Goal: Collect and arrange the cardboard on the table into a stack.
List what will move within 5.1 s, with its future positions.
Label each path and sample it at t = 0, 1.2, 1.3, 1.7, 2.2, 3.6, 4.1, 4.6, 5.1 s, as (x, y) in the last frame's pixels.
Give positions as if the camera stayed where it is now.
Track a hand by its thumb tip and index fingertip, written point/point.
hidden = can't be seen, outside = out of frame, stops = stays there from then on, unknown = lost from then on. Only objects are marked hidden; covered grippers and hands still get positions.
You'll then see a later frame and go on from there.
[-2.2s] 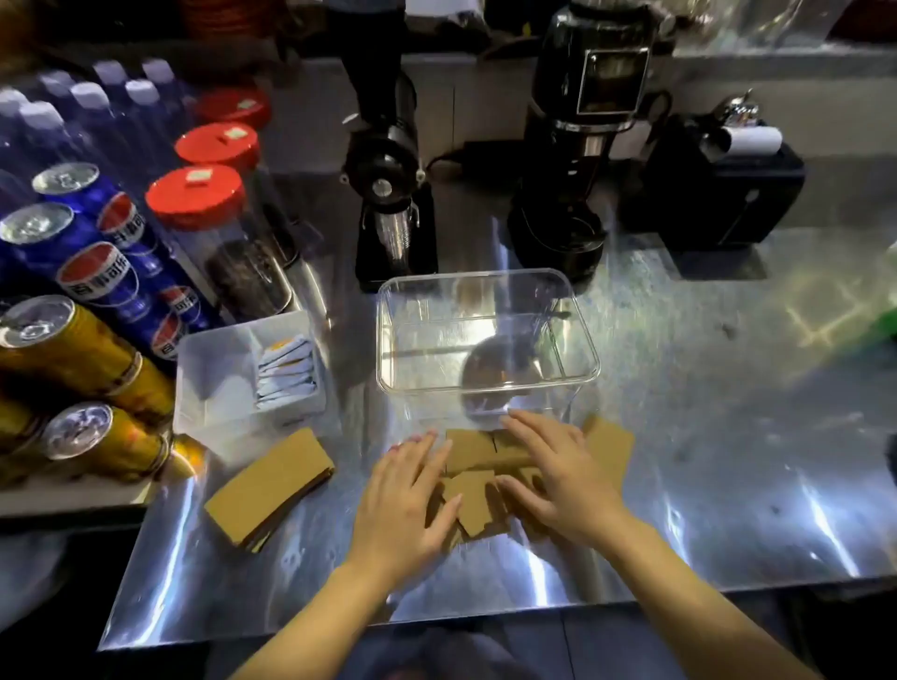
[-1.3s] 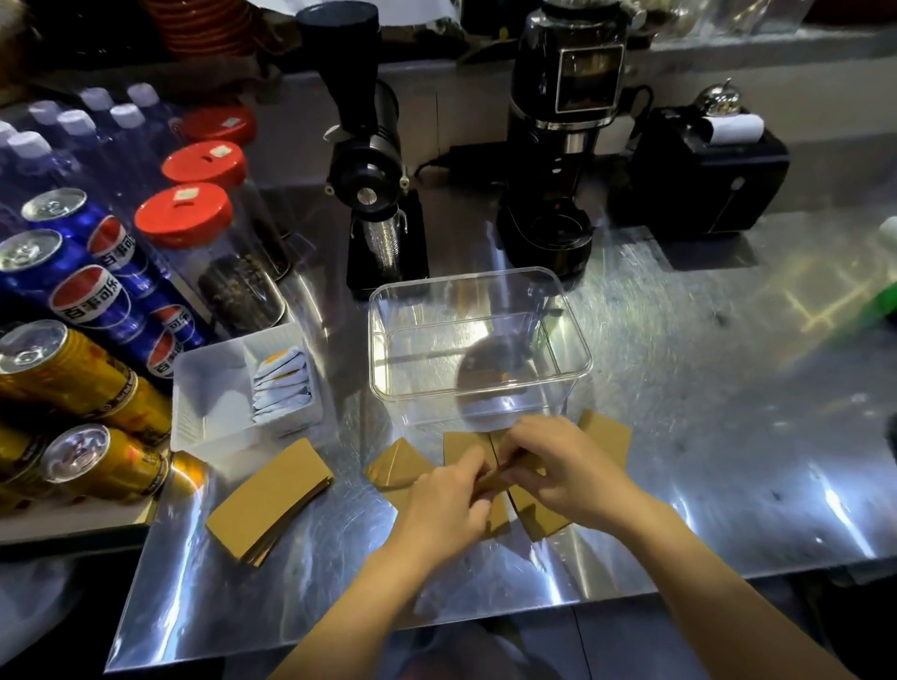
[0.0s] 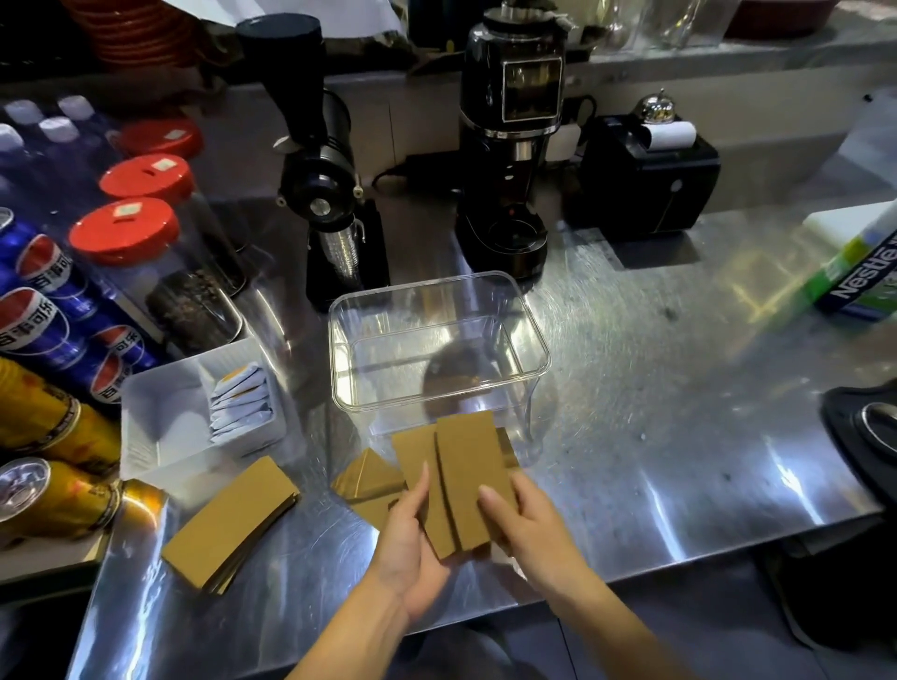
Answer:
gathered bunch of brown cardboard sleeves: (428, 488) (411, 501) (400, 506) (393, 510) (347, 503) (327, 531) (298, 548) (298, 544) (342, 531)
brown cardboard sleeve: (507, 456) (443, 470) (416, 481) hidden hidden hidden hidden hidden hidden
brown cardboard sleeve: (437, 465) (437, 465) (437, 465) (437, 465) (438, 492) (346, 522) hidden hidden hidden
brown cardboard sleeve: (369, 487) (369, 487) (369, 487) (369, 487) hidden hidden (400, 503) (415, 481) (375, 518)
left hand: (441, 466)/(475, 469) (414, 488)/(425, 471) (421, 501)/(444, 478) (411, 487)/(440, 466) (355, 467)/(380, 454) (342, 488)/(379, 478) (308, 508)/(326, 489) (305, 500)/(324, 491) (371, 512)/(383, 486)
right hand: (478, 489)/(470, 485) (478, 477)/(498, 468) (455, 490)/(474, 476) (418, 502)/(424, 499) (418, 504)/(465, 481) (362, 496)/(373, 502) (369, 543)/(408, 503) (398, 496)/(415, 479) (373, 523)/(388, 512)

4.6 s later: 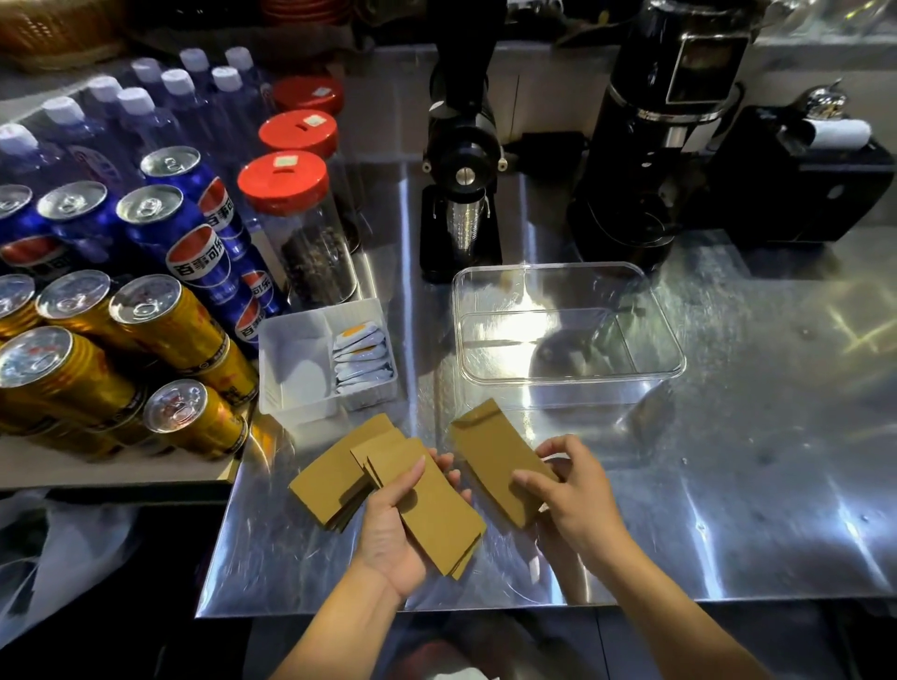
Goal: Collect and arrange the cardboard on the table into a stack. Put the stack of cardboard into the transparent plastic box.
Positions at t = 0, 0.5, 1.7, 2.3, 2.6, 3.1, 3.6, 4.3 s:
gathered bunch of brown cardboard sleeves: (423, 502) (465, 498) (562, 475) (561, 480) (551, 488) (537, 477) (406, 454) (346, 464)
brown cardboard sleeve: (502, 461) (468, 491) hidden hidden hidden hidden hidden hidden
left hand: (434, 462)/(448, 456) (497, 484)/(507, 462) (552, 461)/(535, 451) (537, 440)/(533, 427) (514, 440)/(508, 428) (502, 483)/(497, 452) (368, 475)/(341, 453) (315, 479)/(293, 480)
right hand: (513, 474)/(534, 460) (492, 495)/(510, 487) (584, 499)/(594, 474) (597, 453)/(585, 451) (561, 492)/(568, 471) (552, 490)/(565, 467) (434, 438)/(438, 401) (369, 441)/(374, 408)

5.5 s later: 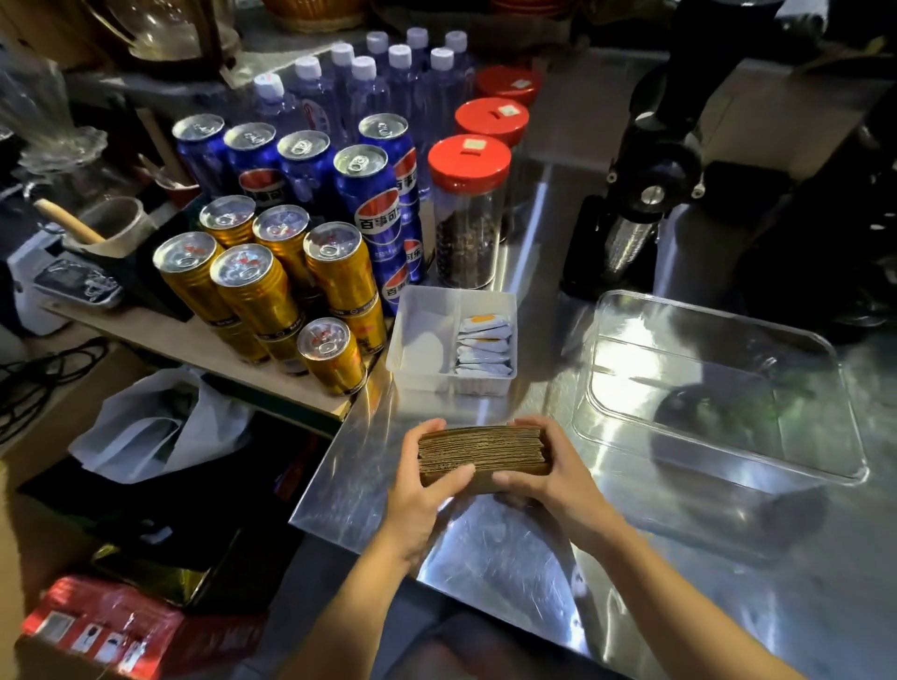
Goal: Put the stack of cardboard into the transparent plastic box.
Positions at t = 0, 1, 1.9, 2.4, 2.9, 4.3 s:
gathered bunch of brown cardboard sleeves: (482, 456) (495, 460) (494, 457) (492, 456) (586, 359) (690, 361)
pile of brown cardboard sleeves: (482, 456) (496, 459) (494, 455) (493, 455) (597, 355) (708, 356)
left hand: (473, 472)/(453, 425) (454, 417)/(469, 410) (470, 478)/(457, 431) (458, 471)/(458, 430) (529, 375)/(529, 325) (648, 344)/(646, 358)
right hand: (491, 479)/(504, 433) (531, 427)/(512, 435) (508, 485)/(522, 448) (538, 486)/(536, 450) (640, 395)/(653, 354) (726, 378)/(742, 379)

